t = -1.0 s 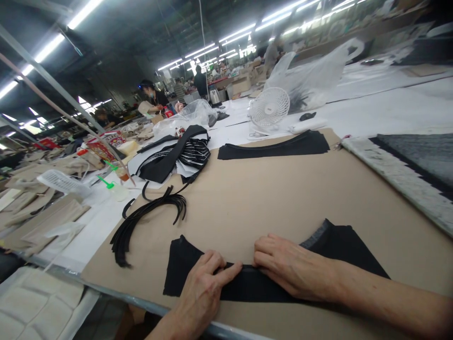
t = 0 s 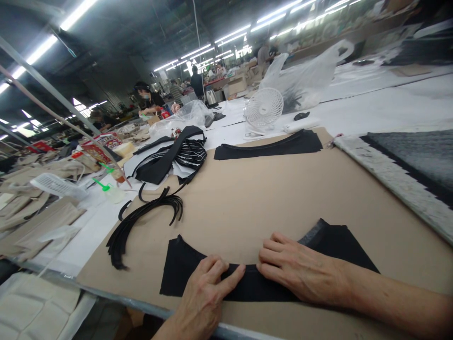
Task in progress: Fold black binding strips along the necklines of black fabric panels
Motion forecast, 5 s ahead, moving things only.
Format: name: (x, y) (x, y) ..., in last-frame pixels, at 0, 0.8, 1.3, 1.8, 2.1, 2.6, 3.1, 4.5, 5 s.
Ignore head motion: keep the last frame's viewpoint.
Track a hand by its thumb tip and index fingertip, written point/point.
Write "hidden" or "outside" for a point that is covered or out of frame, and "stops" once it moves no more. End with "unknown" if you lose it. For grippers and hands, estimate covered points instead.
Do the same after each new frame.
black fabric neckline panel: (253, 285) (252, 285) (253, 285) (253, 286) (256, 286) (269, 284) (278, 284) (278, 286) (269, 285)
left hand: (225, 285)/(245, 267) (215, 289)/(233, 267) (215, 294)/(232, 272) (208, 282)/(217, 259) (210, 282)/(219, 263) (257, 273)/(276, 263) (264, 284)/(281, 261) (272, 285)/(294, 266) (303, 268)/(324, 263)
right hand: (268, 273)/(271, 281) (269, 273)/(273, 283) (270, 274)/(270, 284) (272, 273)/(264, 281) (272, 273)/(270, 280) (285, 271)/(283, 268) (295, 264)/(293, 268) (315, 270)/(307, 260) (332, 263)/(328, 262)

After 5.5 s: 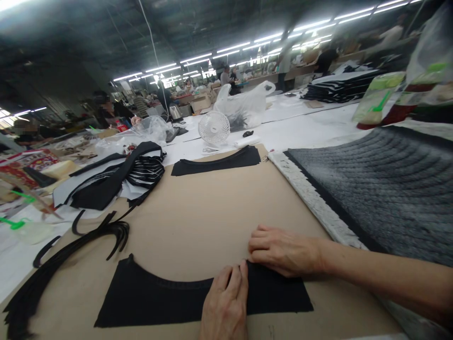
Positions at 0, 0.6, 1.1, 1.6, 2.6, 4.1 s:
black fabric neckline panel: (203, 301) (207, 301) (207, 301) (207, 301) (212, 298) (208, 299)
left hand: (229, 295)/(247, 264) (244, 269)/(261, 258) (247, 279)/(258, 256) (245, 282)/(261, 259) (257, 267)/(270, 248) (261, 283)/(269, 261)
right hand: (260, 263)/(261, 268) (268, 259)/(263, 257) (271, 258)/(272, 262) (272, 258)/(272, 260) (282, 247)/(279, 251) (290, 250)/(267, 248)

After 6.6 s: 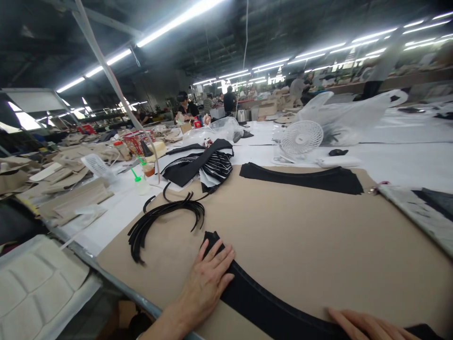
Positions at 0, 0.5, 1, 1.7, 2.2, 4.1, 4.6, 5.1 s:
black fabric neckline panel: (276, 319) (267, 312) (292, 241) (291, 174) (299, 180) stops
black fabric neckline panel: hidden hidden hidden hidden hidden hidden outside (295, 329)
left hand: (228, 270)/(238, 250) (212, 253)/(213, 232) (235, 213)/(226, 211) (246, 165)/(241, 155) (285, 186)/(287, 181) unknown

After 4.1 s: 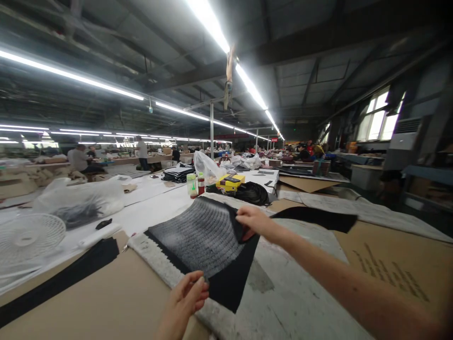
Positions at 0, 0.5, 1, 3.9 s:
black fabric neckline panel: (297, 214) outside hidden outside
right hand: (235, 216)/(234, 218) outside outside unknown

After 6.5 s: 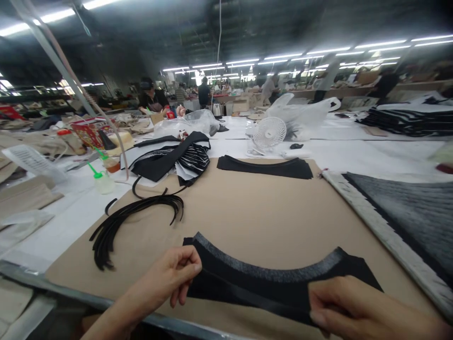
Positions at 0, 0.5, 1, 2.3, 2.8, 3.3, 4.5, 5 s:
black binding strip: (251, 298) (253, 322) outside (271, 278) (271, 278) (271, 278) (272, 277) (282, 277)
left hand: (208, 264)/(199, 274) (201, 306)/(199, 311) (277, 329)/outside (258, 270)/(257, 276) (258, 269)/(257, 276) (259, 269)/(256, 276) (255, 269)/(253, 268) (274, 291)/(290, 285)

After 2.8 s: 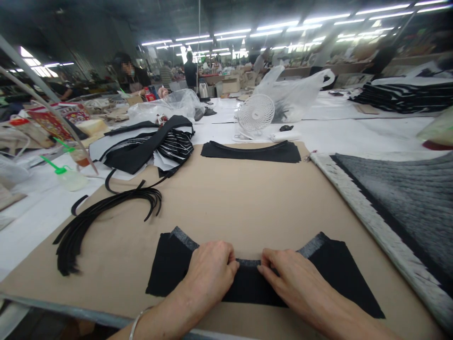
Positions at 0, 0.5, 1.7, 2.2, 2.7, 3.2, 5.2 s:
black binding strip: (247, 269) (248, 269) (248, 268) (258, 269) (263, 270) (264, 270) (287, 266)
left hand: (235, 262)/(233, 268) (235, 262)/(233, 269) (232, 262)/(230, 260) (248, 284)/(265, 276) (249, 284)/(263, 271) (254, 286)/(268, 273) unknown
right hand: (264, 264)/(269, 278) (263, 261)/(270, 277) (265, 265)/(268, 268) (267, 264)/(269, 264) (306, 264)/(314, 274) (304, 259)/(309, 270) (323, 245)/(329, 243)

